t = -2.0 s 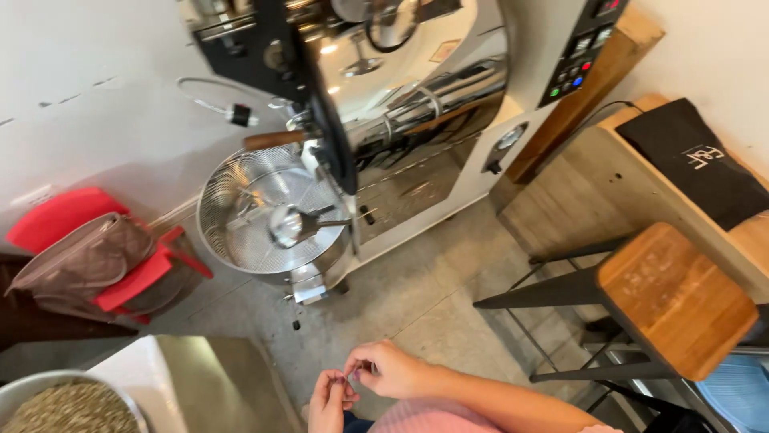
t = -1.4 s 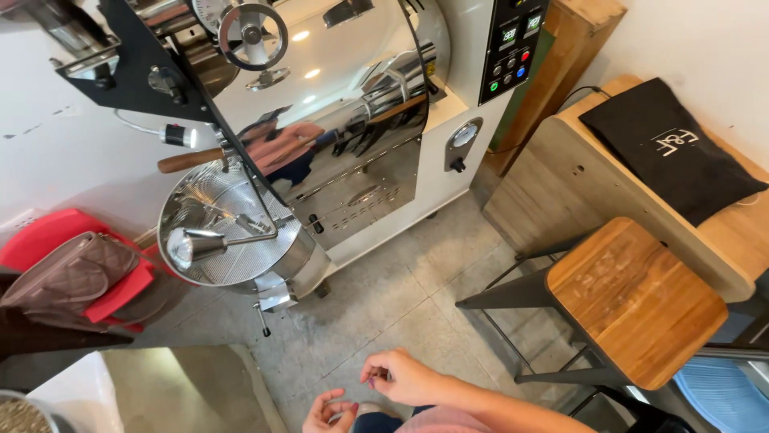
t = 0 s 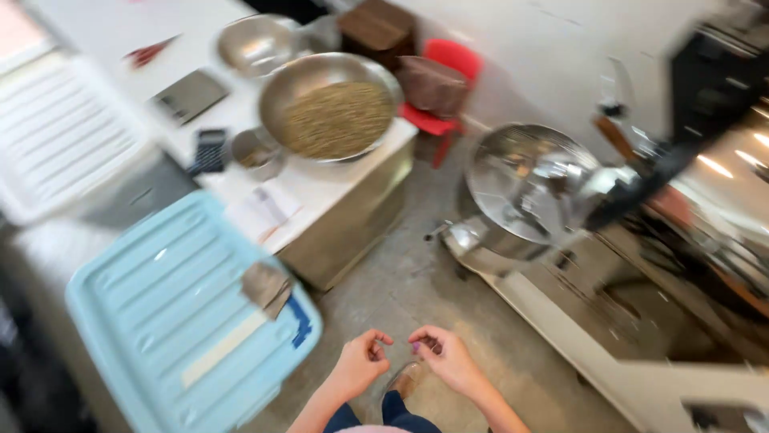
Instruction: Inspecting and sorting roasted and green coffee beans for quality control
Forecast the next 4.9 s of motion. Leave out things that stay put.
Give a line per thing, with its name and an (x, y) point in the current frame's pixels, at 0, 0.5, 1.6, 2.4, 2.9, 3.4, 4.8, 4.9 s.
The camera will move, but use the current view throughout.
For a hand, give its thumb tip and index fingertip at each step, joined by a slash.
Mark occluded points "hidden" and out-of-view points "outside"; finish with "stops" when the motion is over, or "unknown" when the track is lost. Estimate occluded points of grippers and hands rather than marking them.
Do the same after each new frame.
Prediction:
left hand: (383, 364)/(390, 348) outside outside outside outside outside stops
right hand: (417, 346)/(410, 344) outside outside outside outside outside outside outside

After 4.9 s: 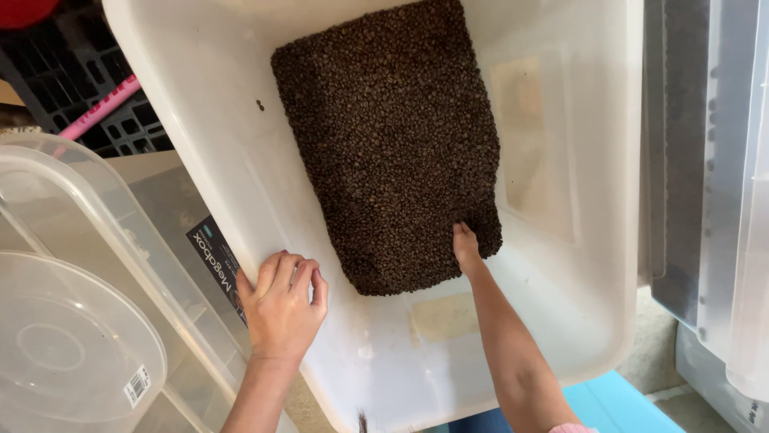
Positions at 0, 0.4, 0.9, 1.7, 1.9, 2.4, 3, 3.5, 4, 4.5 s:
right hand: (457, 224)/(461, 223) (437, 235)/(419, 244) (431, 238)/(407, 242) (467, 158)/(472, 138) (487, 166)/(495, 157) (448, 196)/(434, 200) (402, 179)/(385, 177) (488, 156)/(498, 144) (423, 177)/(427, 176) (397, 119)/(392, 118)

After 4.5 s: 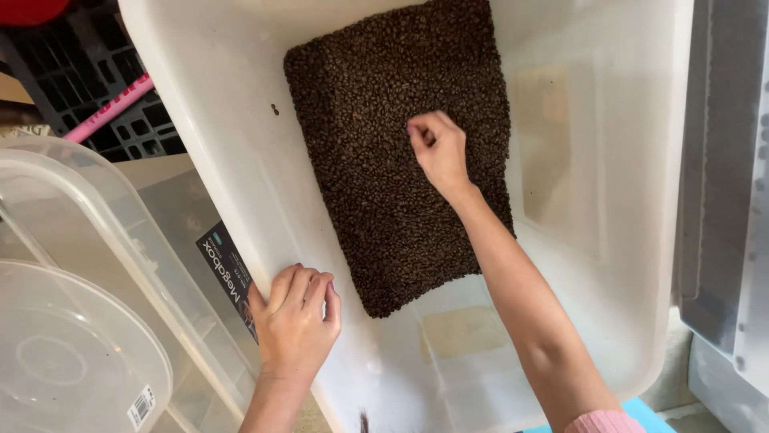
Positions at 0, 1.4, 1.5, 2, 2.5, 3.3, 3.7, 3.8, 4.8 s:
single roasted coffee bean: hidden (553, 228) (620, 258) hidden hidden hidden hidden hidden hidden
right hand: (411, 130)/(406, 129) (559, 230)/(563, 224) (628, 263)/(634, 256) outside (500, 231)/(505, 224) (450, 250)/(439, 261) (443, 174)/(418, 168) (443, 153)/(428, 160) (431, 182)/(419, 189)

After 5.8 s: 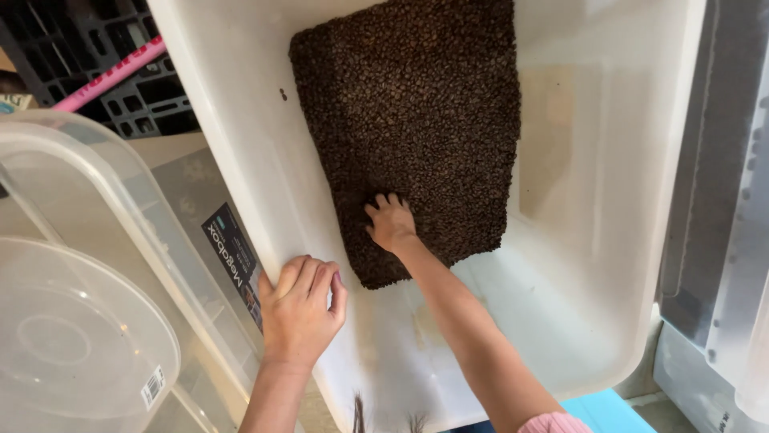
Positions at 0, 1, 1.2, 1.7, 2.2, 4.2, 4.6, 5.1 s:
left hand: (330, 274)/(332, 276) (299, 172)/(303, 153) (293, 164)/(303, 149) (284, 172)/(296, 162) (282, 167)/(293, 165) stops
right hand: (366, 225)/(368, 208) (294, 50)/(292, 24) (295, 66)/(300, 37) (362, 201)/(366, 188) (371, 114)/(364, 110) unknown

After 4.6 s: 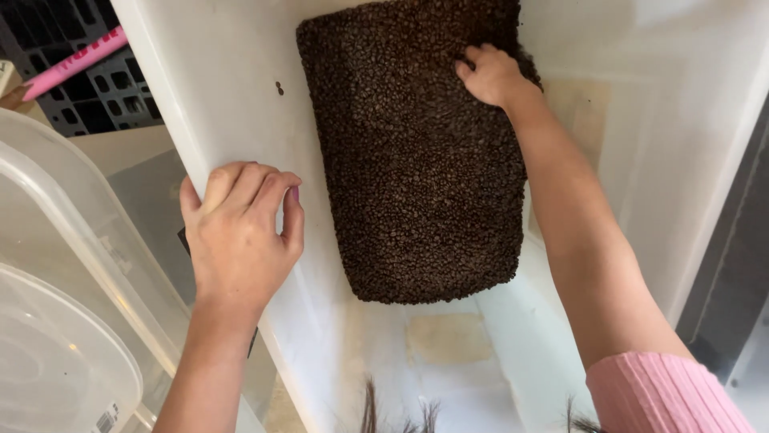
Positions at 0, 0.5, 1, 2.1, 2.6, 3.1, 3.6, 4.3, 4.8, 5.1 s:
single roasted coffee bean: hidden hidden hidden hidden hidden (482, 76) (558, 205) hidden hidden hidden
right hand: (456, 64)/(466, 49) (432, 174)/(427, 161) (441, 167)/(431, 161) (482, 89)/(488, 80) (479, 84)/(488, 74) (479, 81)/(479, 83) (571, 210)/(567, 206) outside (503, 182)/(508, 174) (488, 183)/(493, 187)

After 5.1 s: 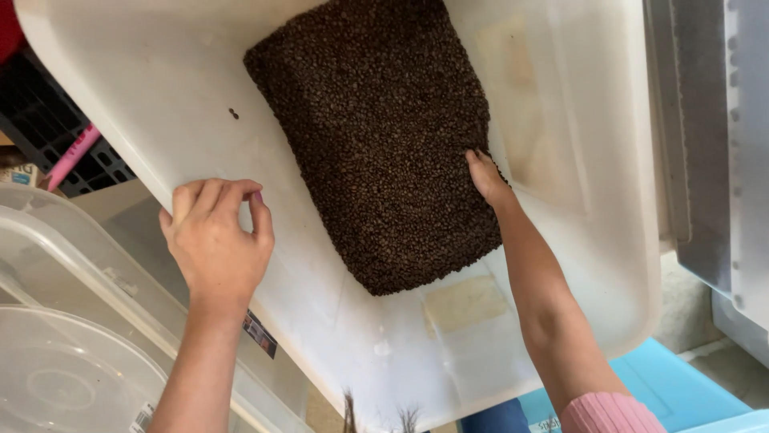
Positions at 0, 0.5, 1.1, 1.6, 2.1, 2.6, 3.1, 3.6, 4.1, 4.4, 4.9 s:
right hand: (464, 147)/(474, 151) (413, 156)/(402, 168) (472, 128)/(478, 109) (468, 152)/(475, 145) (453, 159)/(461, 155) (417, 168)/(416, 161) (479, 172)/(482, 175) (409, 158)/(389, 155) (483, 162)/(491, 149) (501, 168)/(492, 157) (476, 98)/(456, 92)

